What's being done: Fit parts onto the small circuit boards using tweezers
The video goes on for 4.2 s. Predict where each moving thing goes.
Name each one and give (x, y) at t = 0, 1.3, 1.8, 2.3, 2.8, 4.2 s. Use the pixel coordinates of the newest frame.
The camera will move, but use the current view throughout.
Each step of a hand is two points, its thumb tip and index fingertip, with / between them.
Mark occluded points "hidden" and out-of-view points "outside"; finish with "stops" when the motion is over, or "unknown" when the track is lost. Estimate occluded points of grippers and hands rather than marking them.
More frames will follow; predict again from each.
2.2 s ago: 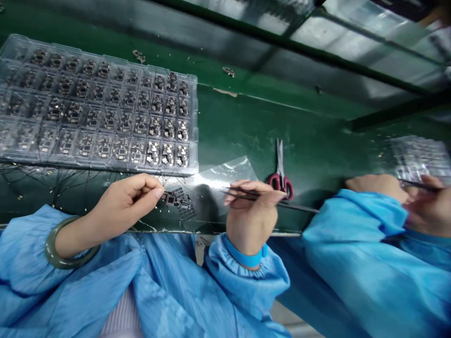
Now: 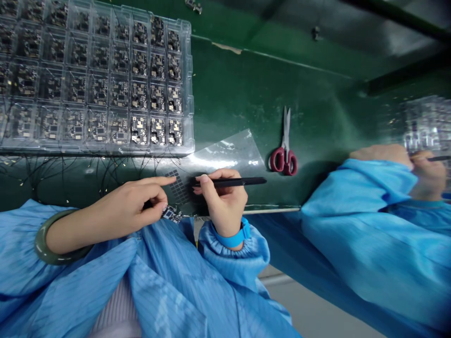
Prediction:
black tweezers: (229, 182) (220, 186) (218, 191) (246, 196) (190, 199) (170, 257)
small circuit board: (173, 214) (169, 195) (168, 194) (171, 190) (158, 191) (161, 194)
left hand: (164, 203)/(160, 214) (160, 188)/(159, 195) (159, 186)/(158, 193) (156, 182)/(155, 188) (153, 184)/(144, 189) (147, 195)/(160, 192)
right hand: (200, 176)/(207, 177) (191, 177)/(200, 177) (184, 180)/(193, 179) (230, 181)/(211, 187) (164, 191)/(164, 191) (169, 208)/(160, 208)

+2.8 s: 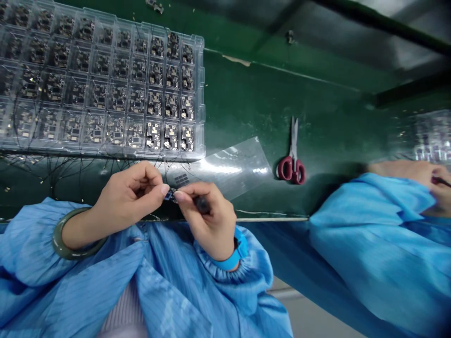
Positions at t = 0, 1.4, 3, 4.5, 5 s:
black tweezers: (202, 204) (184, 260) hidden (126, 59) (131, 61)
left hand: (166, 187)/(158, 192) (161, 198)/(173, 196) (133, 180)/(99, 124) (143, 177)/(153, 177) (121, 194)/(130, 193)
right hand: (177, 194)/(177, 195) (182, 211)/(174, 211) unknown

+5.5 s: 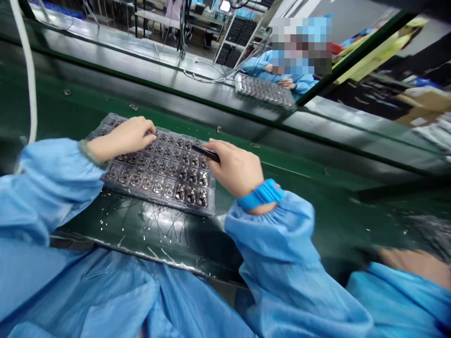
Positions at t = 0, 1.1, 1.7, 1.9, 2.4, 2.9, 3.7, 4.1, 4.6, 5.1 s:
black tweezers: (206, 152) (234, 247) (239, 232) (239, 235) (235, 233) (264, 243) (243, 254) (244, 252) (244, 250) (251, 254)
small circuit board: hidden hidden (207, 222) (206, 223) (204, 221) (207, 243) (204, 277) (204, 277) (203, 276) (206, 247)
left hand: (155, 141)/(154, 138) (174, 174)/(177, 165) (198, 222)/(196, 223) (198, 222)/(194, 222) (195, 219)/(191, 221) (193, 232)/(191, 238) (198, 263)/(192, 271) (196, 263)/(192, 271) (196, 263)/(191, 270) (199, 241)/(195, 245)
right hand: (207, 157)/(202, 149) (217, 235)/(215, 222) (219, 221)/(215, 226) (218, 221)/(214, 225) (216, 221)/(211, 224) (263, 233)/(243, 231) (222, 243)/(225, 246) (224, 242)/(228, 245) (225, 240)/(229, 239) (236, 239)/(239, 239)

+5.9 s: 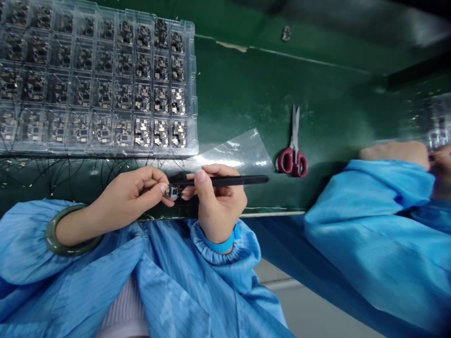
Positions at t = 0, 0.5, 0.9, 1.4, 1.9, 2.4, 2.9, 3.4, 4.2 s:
black tweezers: (223, 181) (223, 189) (234, 172) (207, 202) (199, 222) (189, 244) (205, 224) (175, 200) (117, 64)
small circuit board: (175, 192) (175, 191) (179, 183) (170, 184) (175, 182) (162, 186) (163, 200) (138, 194) hidden
left hand: (169, 185)/(166, 190) (167, 184)/(164, 190) (163, 178)/(162, 183) (162, 177)/(156, 175) (163, 183)/(171, 179) (150, 187)/(155, 179) (152, 192)/(156, 198) (128, 188)/(129, 196) (130, 180)/(143, 174)
right hand: (198, 171)/(204, 168) (188, 181)/(196, 174) (213, 172)/(201, 171) (180, 186)/(176, 188) unknown

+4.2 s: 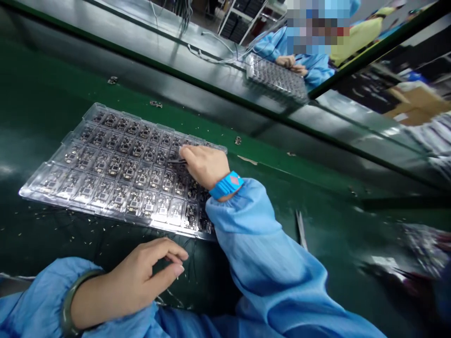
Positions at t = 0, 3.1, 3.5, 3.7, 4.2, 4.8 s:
black tweezers: (178, 161) hidden (182, 128) (149, 133) (147, 131) (141, 260)

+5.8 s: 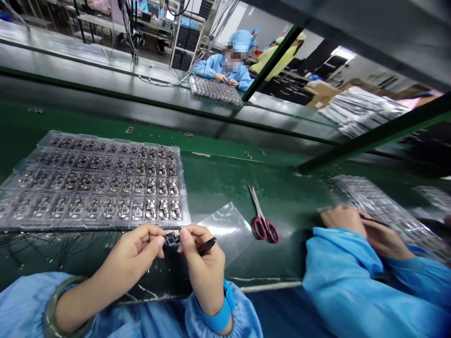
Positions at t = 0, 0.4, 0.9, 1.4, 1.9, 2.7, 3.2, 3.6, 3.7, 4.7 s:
black tweezers: (204, 248) (204, 245) (223, 240) (225, 240) (209, 239) (210, 240) (211, 239) (223, 245) (220, 249) (207, 247)
small circuit board: (173, 239) (172, 238) (174, 241) (189, 280) (187, 284) (187, 286) (186, 285) (184, 267) (182, 264) (176, 258)
left hand: (169, 238)/(165, 244) (164, 237)/(163, 241) (166, 241)/(160, 248) (176, 270)/(172, 283) (176, 273)/(173, 288) (175, 276)/(174, 291) (174, 277)/(173, 291) (175, 264)/(172, 278) (175, 258)/(172, 268) (170, 253)/(166, 264)
right hand: (182, 229)/(180, 234) (182, 228)/(179, 232) (207, 231)/(195, 232) (207, 234)/(209, 234) (192, 235)/(195, 236) (192, 236)/(195, 238) (193, 234)/(196, 236) (214, 238)/(213, 242) (205, 241)/(206, 241) (184, 243)/(187, 242)

